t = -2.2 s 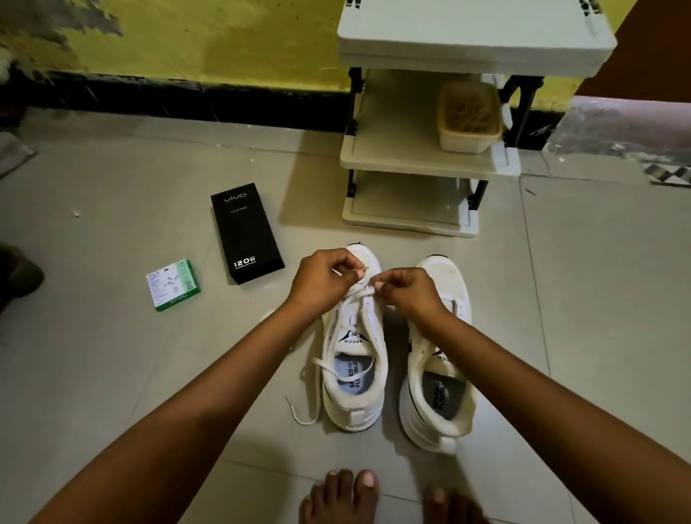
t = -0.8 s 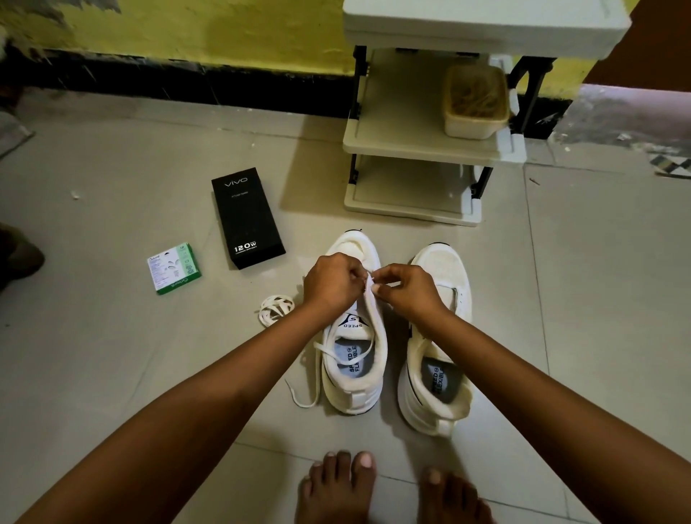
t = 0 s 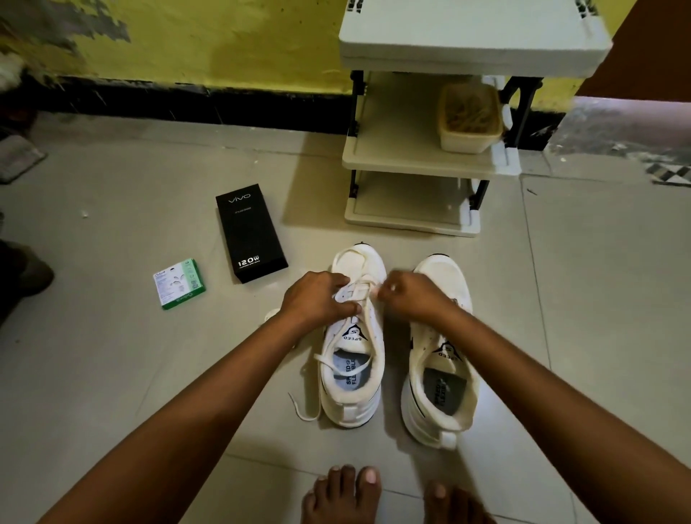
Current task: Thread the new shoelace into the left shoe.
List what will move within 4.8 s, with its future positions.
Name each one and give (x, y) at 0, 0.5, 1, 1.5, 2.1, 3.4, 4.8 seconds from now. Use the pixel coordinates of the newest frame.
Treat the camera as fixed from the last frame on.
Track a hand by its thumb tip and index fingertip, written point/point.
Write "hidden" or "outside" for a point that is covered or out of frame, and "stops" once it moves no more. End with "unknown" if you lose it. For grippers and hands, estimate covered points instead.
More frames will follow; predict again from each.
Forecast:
white shoelace: (369, 283) (390, 276) (374, 272) (385, 286) (372, 284) (369, 239) (352, 279)
left hand: (360, 304)/(347, 273) (359, 305)/(348, 277) (353, 303)/(334, 290) (352, 290)/(333, 280) (351, 310)/(356, 286) (325, 258)/(331, 261) (351, 280)/(349, 262)
right hand: (376, 285)/(383, 287) (423, 196)/(418, 214) (389, 236)/(388, 250) (411, 276)/(428, 295) (380, 293)/(369, 267) (409, 200)/(412, 214) (358, 278)/(353, 280)

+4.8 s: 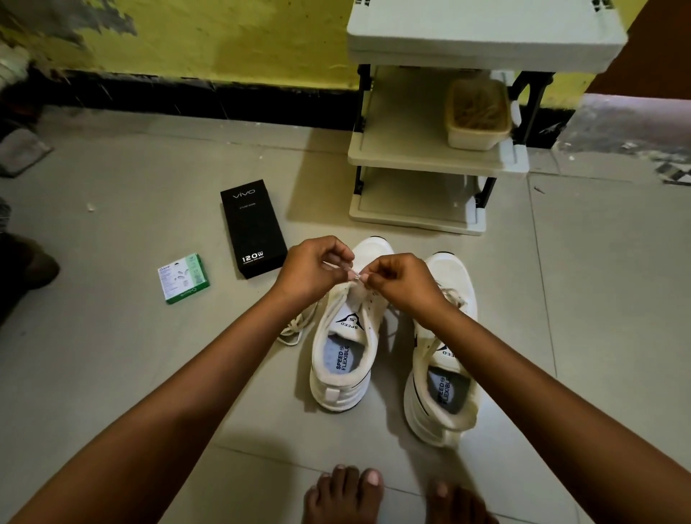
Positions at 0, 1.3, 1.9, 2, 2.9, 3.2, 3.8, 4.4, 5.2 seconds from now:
white shoelace: (356, 276) (348, 280) (349, 283) (349, 283) (333, 271) (342, 285) (335, 269) (352, 280) (346, 279)
left hand: (355, 276)/(354, 259) (329, 291)/(344, 285) (341, 281)/(346, 283) (341, 281)/(344, 283) (294, 204)/(296, 209) (318, 271)/(317, 265) (315, 221)/(319, 231) (343, 273)/(332, 275) (318, 264)/(339, 269)
right hand: (362, 275)/(357, 277) (356, 281)/(355, 284) (355, 285)/(350, 286) (353, 285)/(351, 285) (348, 299)/(365, 260) stops

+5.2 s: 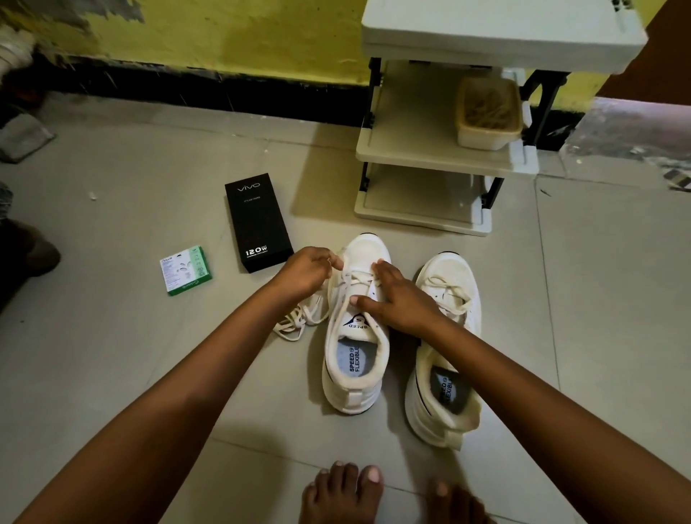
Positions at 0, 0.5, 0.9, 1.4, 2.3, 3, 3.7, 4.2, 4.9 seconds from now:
white shoelace: (351, 277) (361, 277) (379, 288) (381, 289) (384, 291) (370, 283) (378, 289) (382, 280) (366, 283)
left hand: (323, 261)/(344, 266) (353, 270)/(359, 266) (366, 285)/(375, 282) (368, 278)/(368, 277) (376, 281)/(375, 280) (363, 294)/(371, 265) (363, 328)/(367, 269) (372, 333)/(371, 271) (341, 285)/(344, 258)
right hand: (350, 296)/(371, 258) (364, 298)/(379, 284) (387, 306)/(382, 296) (385, 302)/(381, 294) (387, 294)/(372, 292) (383, 287)/(383, 291) (382, 296)/(387, 294) (399, 270)/(390, 280) (388, 289)/(390, 280)

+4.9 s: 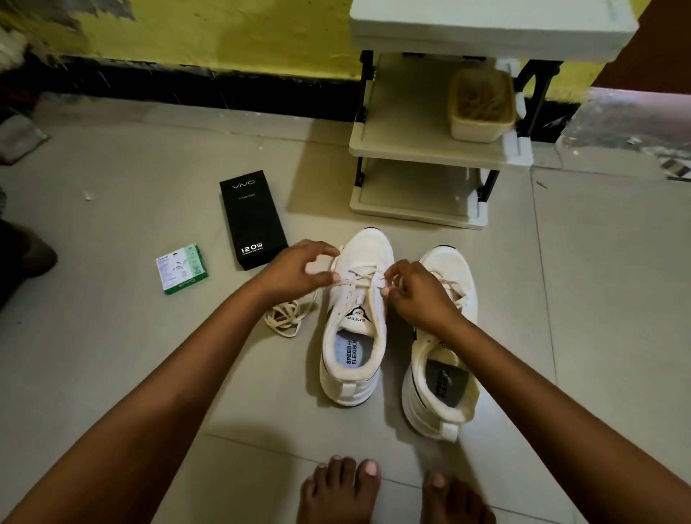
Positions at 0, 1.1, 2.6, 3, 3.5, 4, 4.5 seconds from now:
white shoelace: (362, 278) (360, 276) (369, 279) (373, 277) (371, 282) (373, 287) (385, 260)
left hand: (337, 280)/(339, 253) (339, 266)/(341, 237) (365, 306)/(359, 261) (363, 306)/(358, 261) (355, 308)/(352, 262) (356, 308)/(352, 263) (378, 287)/(379, 263)
right hand: (384, 284)/(386, 274) (382, 284)/(381, 282) (378, 282)/(385, 285) (386, 262)/(389, 279) (381, 294)/(389, 307) (382, 270)/(387, 279) (386, 205)/(371, 200)

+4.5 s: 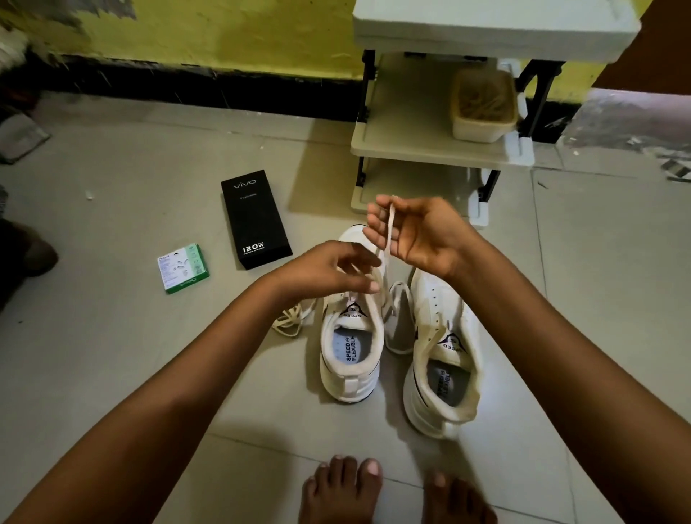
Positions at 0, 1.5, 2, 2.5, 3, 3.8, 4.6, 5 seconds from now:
white shoelace: (387, 259) (359, 271) (345, 278) (345, 278) (345, 279) (343, 277) (334, 266) (353, 278)
left hand: (380, 286)/(381, 262) (347, 265)/(355, 261) (330, 288)/(342, 283) (322, 291)/(344, 284) (335, 287)/(348, 281) (325, 251)/(331, 256) (299, 203)/(305, 211) (344, 271)/(341, 281)
right hand: (388, 205)/(373, 200) (359, 274)/(355, 270) (349, 278)/(350, 276) (353, 279)/(353, 283) (351, 280)/(349, 284) (345, 294)/(361, 260) (342, 299)/(361, 258) (343, 300)/(362, 259)

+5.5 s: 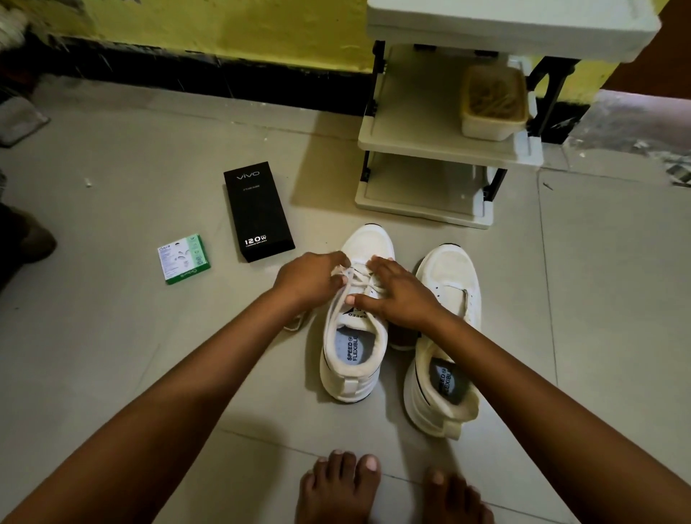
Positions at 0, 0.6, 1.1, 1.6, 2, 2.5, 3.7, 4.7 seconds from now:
white shoelace: (352, 276) (353, 275) (349, 275) (353, 275) (354, 272) (365, 268) (374, 282) (378, 274)
left hand: (344, 270)/(347, 255) (343, 272)/(351, 244) (335, 260)/(338, 268) (336, 245)/(355, 234) (361, 278)/(361, 229) (359, 260)/(363, 260) (368, 278)/(372, 276) (370, 316)/(364, 264)
right hand: (347, 297)/(365, 256) (347, 297)/(365, 256) (347, 301)/(364, 256) (358, 289)/(381, 267) (358, 266)/(358, 264) (361, 269)/(373, 271) (383, 291)/(377, 289) (389, 273)/(394, 270)

